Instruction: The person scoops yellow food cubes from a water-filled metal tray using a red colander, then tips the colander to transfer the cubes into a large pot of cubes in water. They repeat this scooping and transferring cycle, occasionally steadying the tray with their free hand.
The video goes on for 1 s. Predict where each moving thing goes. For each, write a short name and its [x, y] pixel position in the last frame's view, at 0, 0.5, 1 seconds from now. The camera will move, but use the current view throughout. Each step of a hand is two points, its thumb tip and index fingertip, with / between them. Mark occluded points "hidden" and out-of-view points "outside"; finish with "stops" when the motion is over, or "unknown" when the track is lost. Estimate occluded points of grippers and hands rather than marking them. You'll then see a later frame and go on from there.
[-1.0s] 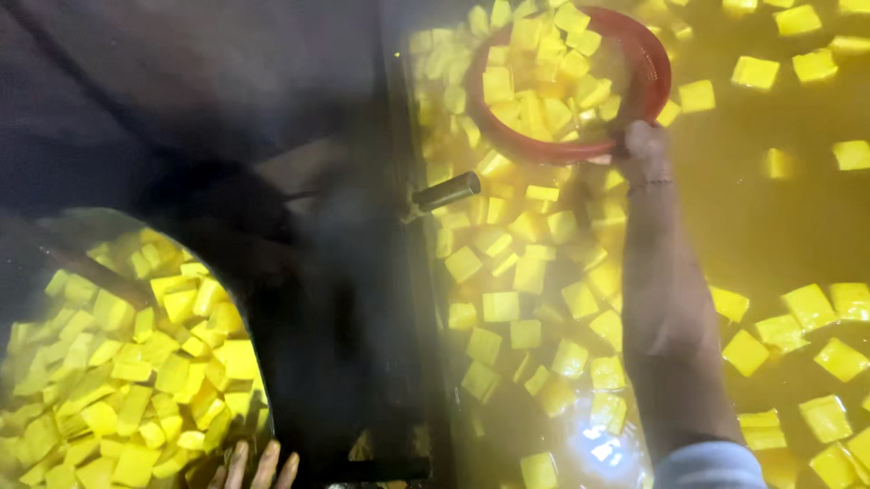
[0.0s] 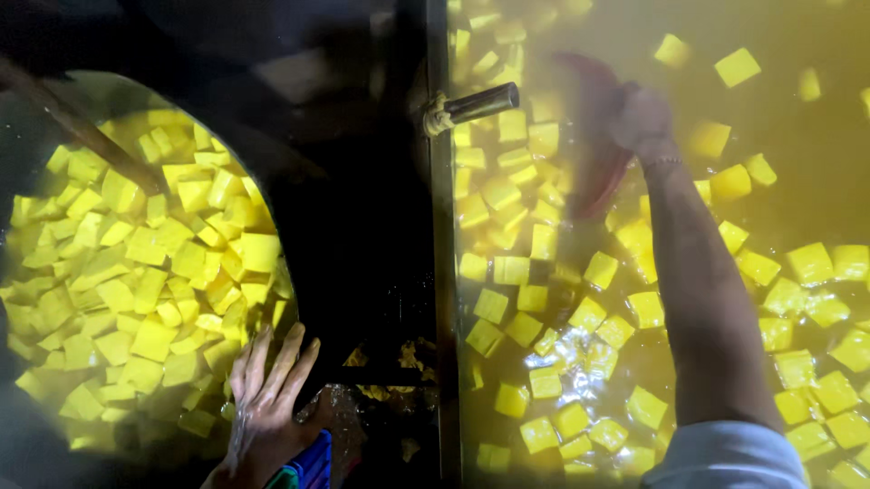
red plastic colander: [587, 136] [564, 170] [580, 202]
scoop of yellow food cubes: hidden [527, 184] [556, 196]
left hand: [327, 391]/[315, 342] [330, 383]/[318, 333] [470, 386]/[443, 332]
right hand: [607, 102]/[619, 94] [639, 172]/[643, 144] [648, 219]/[658, 206]

